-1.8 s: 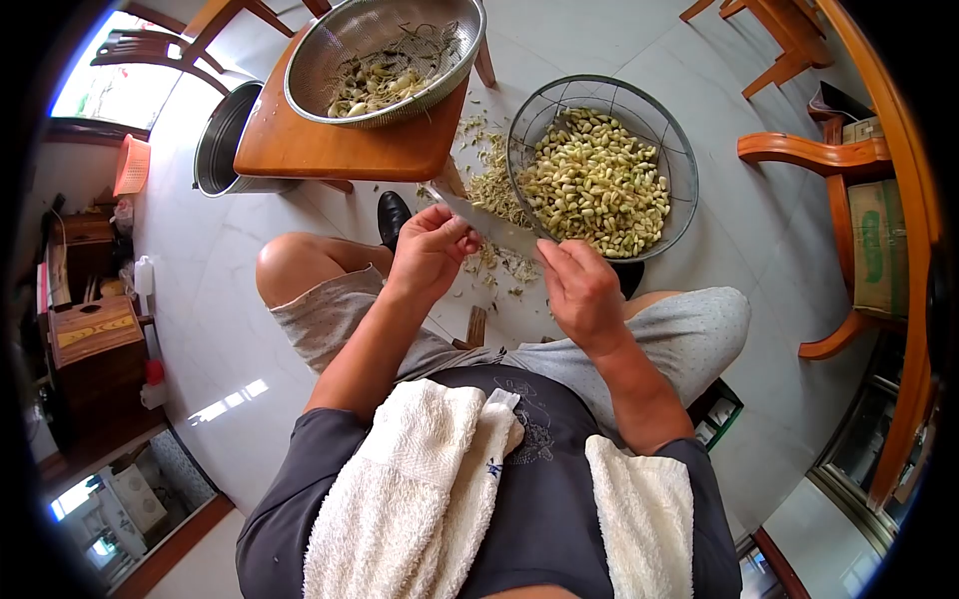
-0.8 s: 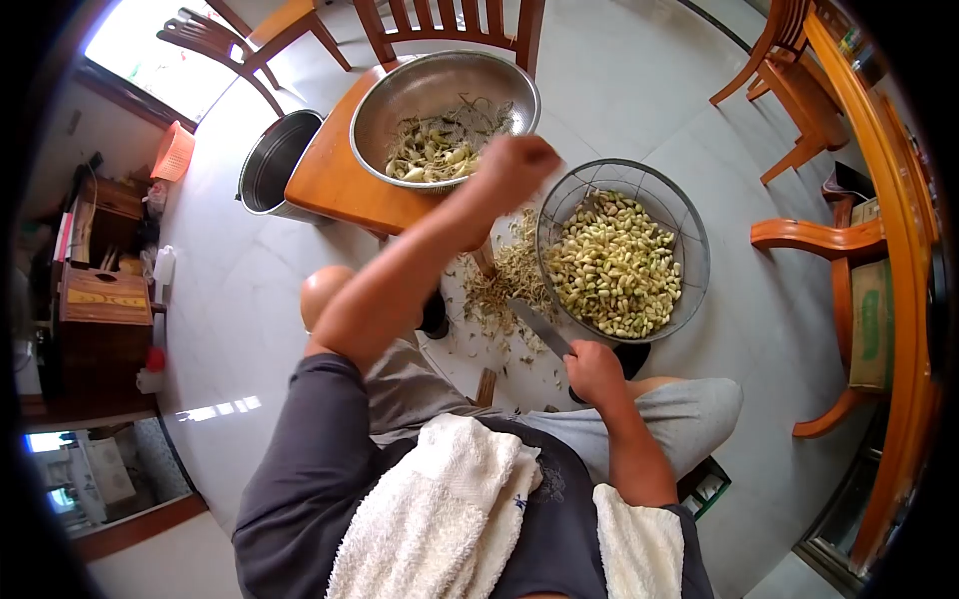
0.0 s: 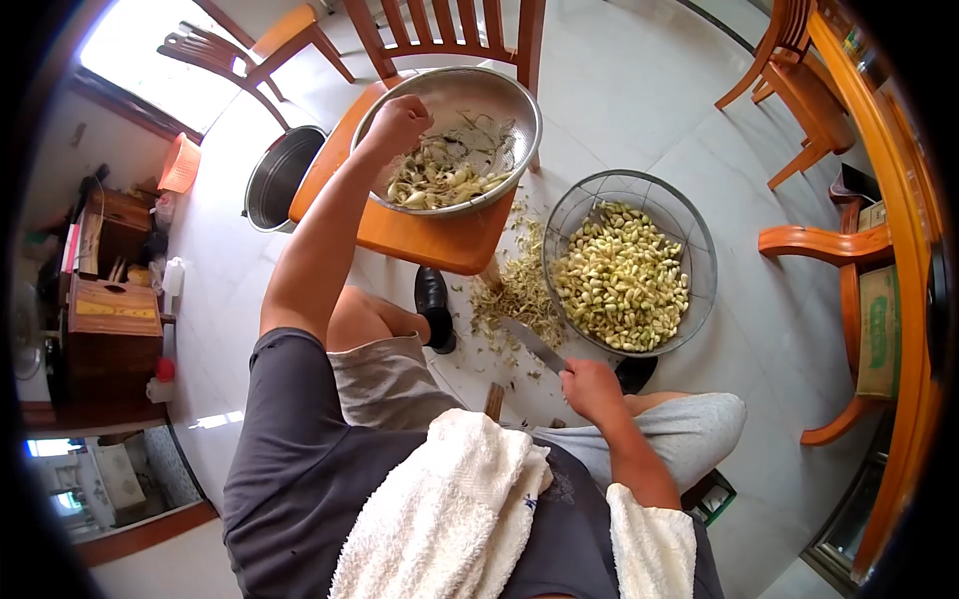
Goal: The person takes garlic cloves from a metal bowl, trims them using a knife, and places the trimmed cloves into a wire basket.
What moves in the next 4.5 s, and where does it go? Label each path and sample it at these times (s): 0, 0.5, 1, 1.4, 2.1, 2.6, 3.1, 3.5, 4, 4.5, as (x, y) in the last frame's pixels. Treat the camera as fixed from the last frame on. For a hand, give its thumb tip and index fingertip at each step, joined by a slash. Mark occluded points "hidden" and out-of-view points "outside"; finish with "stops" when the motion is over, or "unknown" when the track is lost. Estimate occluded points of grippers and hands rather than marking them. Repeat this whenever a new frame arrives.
steel kitchen knife: (539, 349) (558, 325) (539, 323) (536, 322) (557, 317) (540, 319) (528, 323) (558, 328) (564, 339) (551, 328)
garlic clove: (421, 132) (421, 181) (504, 296) (506, 308) (502, 293) (520, 306) (510, 316) (512, 302) hidden hidden
left hand: (430, 122)/(422, 124) (416, 189)/(427, 176) (511, 297)/(504, 293) (516, 309)/(511, 305) (493, 293)/(495, 288) (509, 302)/(509, 302) (505, 305)/(505, 301) (503, 298)/(508, 298) (630, 265)/(624, 257) (441, 143)/(444, 139)
right hand: (564, 373)/(569, 375) (577, 362)/(584, 367) (577, 364)/(577, 347) (574, 362)/(572, 346) (574, 355)/(574, 344) (572, 362)/(572, 348) (564, 367)/(563, 350) (573, 360)/(575, 358) (577, 362)/(583, 362) (569, 358)/(579, 363)

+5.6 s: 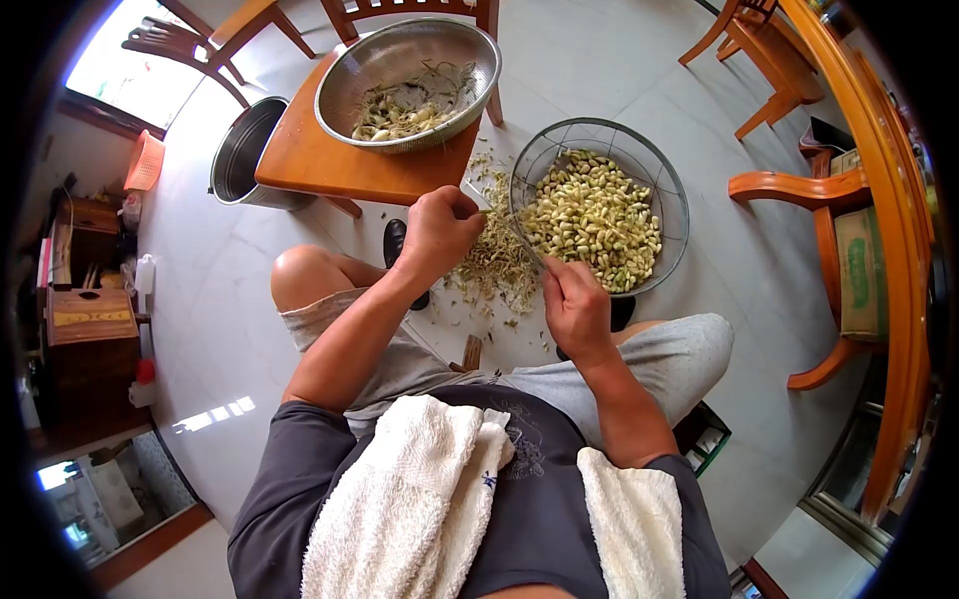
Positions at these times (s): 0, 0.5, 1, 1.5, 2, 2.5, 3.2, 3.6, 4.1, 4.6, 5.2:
steel kitchen knife: (517, 232) (525, 255) (535, 233) (515, 240) (518, 257) (526, 278) (510, 277) (517, 267) (551, 221) (532, 237) (514, 242)
garlic clove: (484, 211) (480, 211) (471, 214) (495, 228) (479, 222) hidden hidden hidden hidden hidden hidden
garlic clove: hidden hidden hidden hidden hidden hidden hidden (394, 72) (469, 181) (487, 214) (480, 230)
left hand: (480, 217)/(470, 215) (477, 214)/(474, 214) (463, 214)/(463, 214) (481, 222)/(478, 225) (473, 221)/(471, 224) (593, 171)/(586, 160) (409, 80)/(400, 86) (402, 60)/(394, 59) (462, 191)/(466, 176) (479, 222)/(478, 209) (479, 227)/(483, 219)
right hand: (550, 274)/(550, 261) (551, 286)/(554, 285) (552, 277)/(553, 271) (547, 282)/(546, 267) (543, 294)/(547, 291) (543, 300)/(549, 303) (538, 303)/(543, 306) (546, 296)/(551, 300) (572, 270)/(571, 256) (563, 276)/(562, 259) (561, 288)/(558, 261)

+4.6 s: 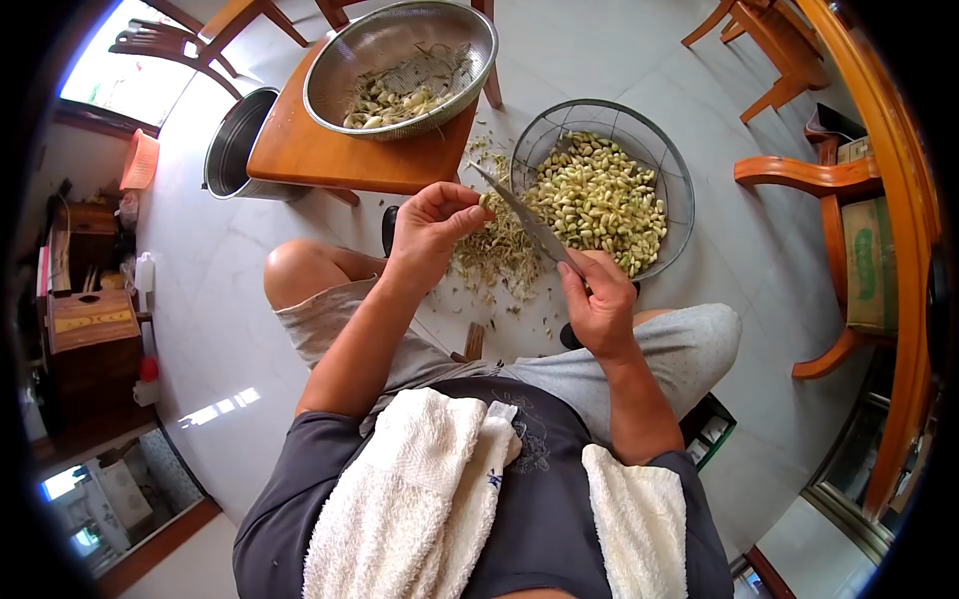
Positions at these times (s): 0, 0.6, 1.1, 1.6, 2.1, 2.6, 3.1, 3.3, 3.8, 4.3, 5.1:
steel kitchen knife: (533, 226) (514, 231) (542, 235) (544, 226) (524, 232) (523, 257) (528, 277) (524, 275) (509, 285) (517, 269) (529, 225)
garlic clove: (485, 202) (478, 219) (472, 214) (459, 196) (468, 204) (473, 210) hidden hidden hidden hidden hidden
garlic clove: hidden hidden hidden hidden hidden hidden hidden hidden hidden (379, 38) (481, 192)
left hand: (476, 211)/(475, 197) (477, 216)/(481, 208) (462, 219)/(473, 201) (457, 199)/(454, 188) (470, 208)/(463, 198) (471, 210)/(466, 198) (559, 184)/(557, 168) (577, 152)/(576, 139) (384, 81)/(371, 77) (378, 36)/(384, 37) (485, 199)/(477, 198)
right hand: (567, 268)/(566, 250) (564, 280)/(561, 251) (572, 275)/(574, 270) (569, 271)/(570, 262) (556, 275)/(556, 264) (555, 287)/(556, 284) (553, 300)/(557, 297) (554, 303)/(562, 305) (540, 307)/(546, 308) (550, 295)/(556, 299) (567, 266)/(565, 249)

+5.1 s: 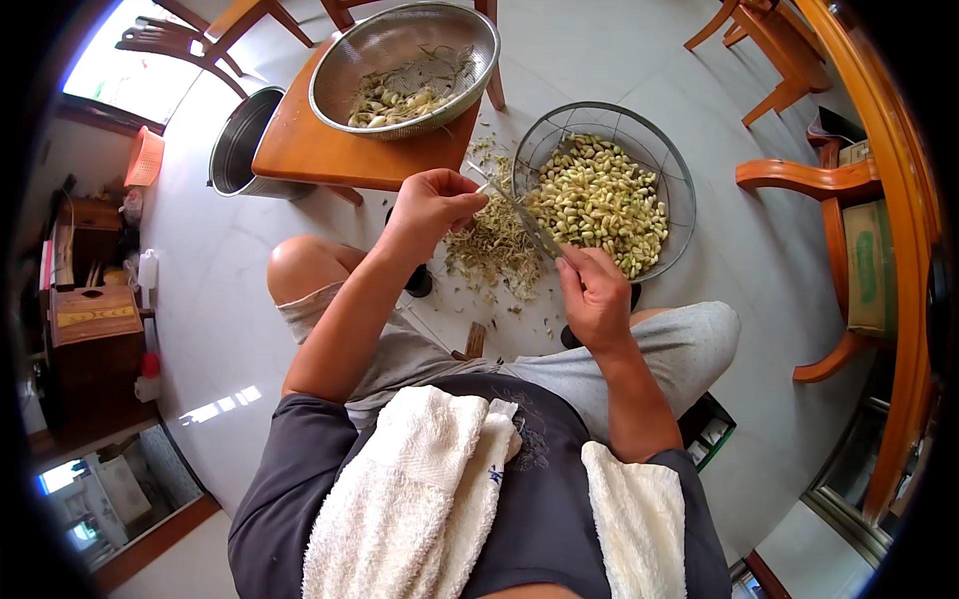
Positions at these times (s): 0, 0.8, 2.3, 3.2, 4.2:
steel kitchen knife: (529, 223) (546, 227) (530, 252) (511, 272) (538, 214)
left hand: (486, 197)/(478, 196) (485, 195)/(487, 190) (493, 196)/(492, 189) (433, 93)/(421, 94) (478, 186)/(490, 197)
right hand: (566, 263)/(564, 247) (572, 267)/(572, 261) (556, 285)/(563, 289) (541, 297)/(547, 299) (566, 258)/(563, 242)

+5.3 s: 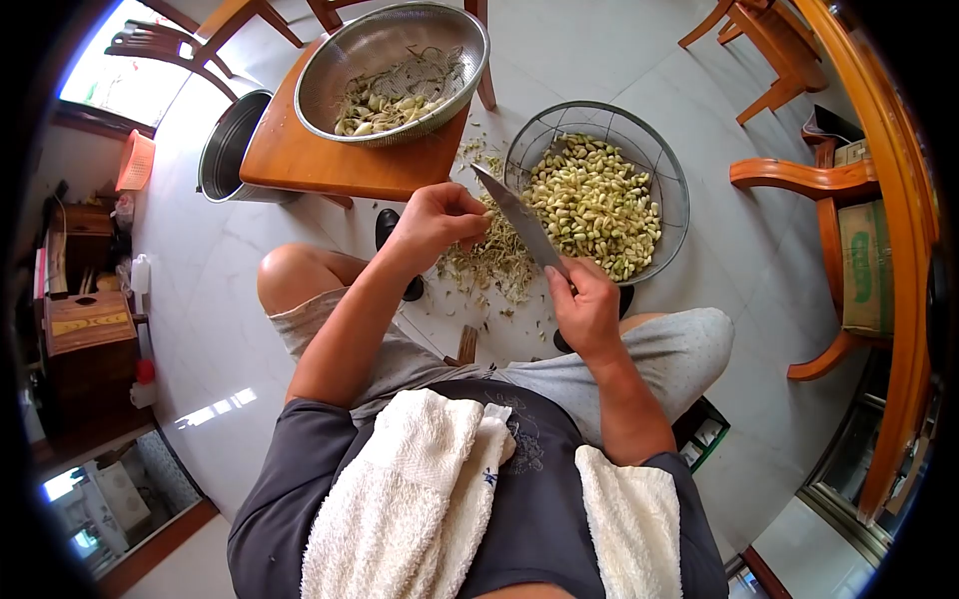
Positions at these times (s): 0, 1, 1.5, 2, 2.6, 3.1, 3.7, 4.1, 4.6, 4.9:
steel kitchen knife: (524, 225) (509, 231) (501, 240) (518, 234) (498, 243) (519, 244) (541, 219) (529, 221) (539, 255) (532, 255)
garlic clove: (489, 214) (478, 212) (470, 224) (463, 216) (467, 234) (468, 228) (526, 257) (526, 271) (551, 199) hidden
left hand: (488, 219)/(482, 218) (480, 211)/(470, 209) (468, 221)/(458, 220) (453, 217)/(451, 213) (469, 223)/(468, 225) (457, 227)/(461, 222) (518, 257)/(521, 252) (513, 267)/(527, 264) (541, 199)/(552, 198) (593, 159)/(582, 158)
right hand: (554, 273)/(553, 259) (551, 276)/(550, 260) (546, 285)/(545, 266) (547, 280)/(547, 268) (545, 289)/(543, 264) (548, 285)/(555, 287) (535, 260)/(543, 270) (536, 261)/(542, 280) (550, 275)/(552, 277) (550, 288)/(552, 283)

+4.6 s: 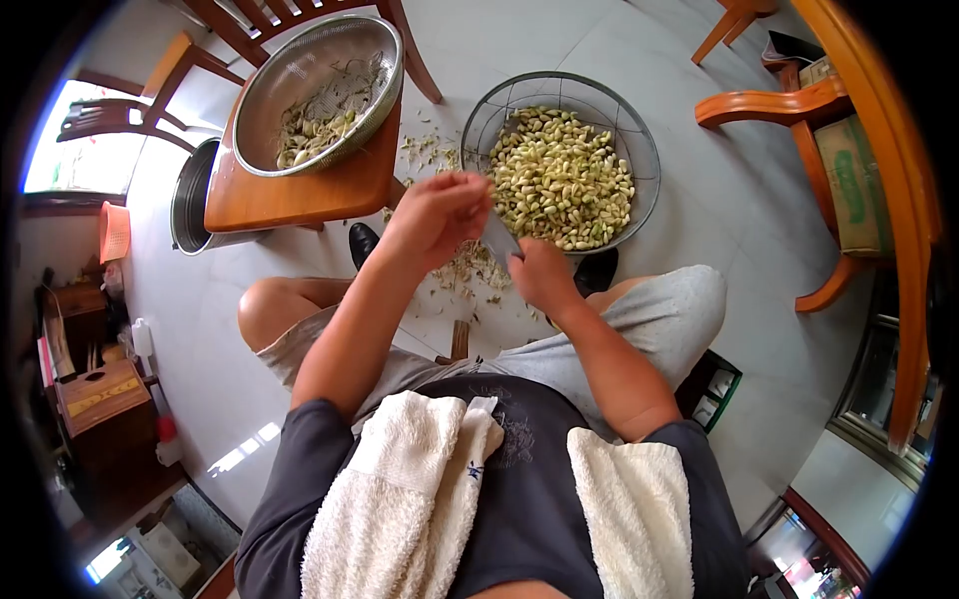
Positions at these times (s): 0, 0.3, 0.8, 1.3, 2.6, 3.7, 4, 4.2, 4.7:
steel kitchen knife: (499, 240) (494, 241) (461, 263) (464, 264) (457, 205) (468, 213) (465, 214) (450, 219) (440, 228)
garlic clove: hidden hidden hidden (299, 127) (412, 192) (395, 199) (393, 203) (401, 209) (413, 223)
left hand: (476, 185)/(489, 181) (520, 131)/(512, 132) (307, 128)/(314, 114) (291, 119)/(294, 114) (403, 192)/(402, 192) (379, 195)/(390, 189) (396, 206)/(404, 199) (409, 213)/(411, 210) (420, 228)/(411, 224)
right hand: (513, 257)/(517, 258) (517, 270)/(519, 265) (498, 286)/(498, 282) (499, 283)/(496, 276) (501, 246)/(495, 229) (500, 253)/(499, 244) (502, 255)/(499, 243) (498, 257)/(493, 242) (496, 263)/(488, 247)

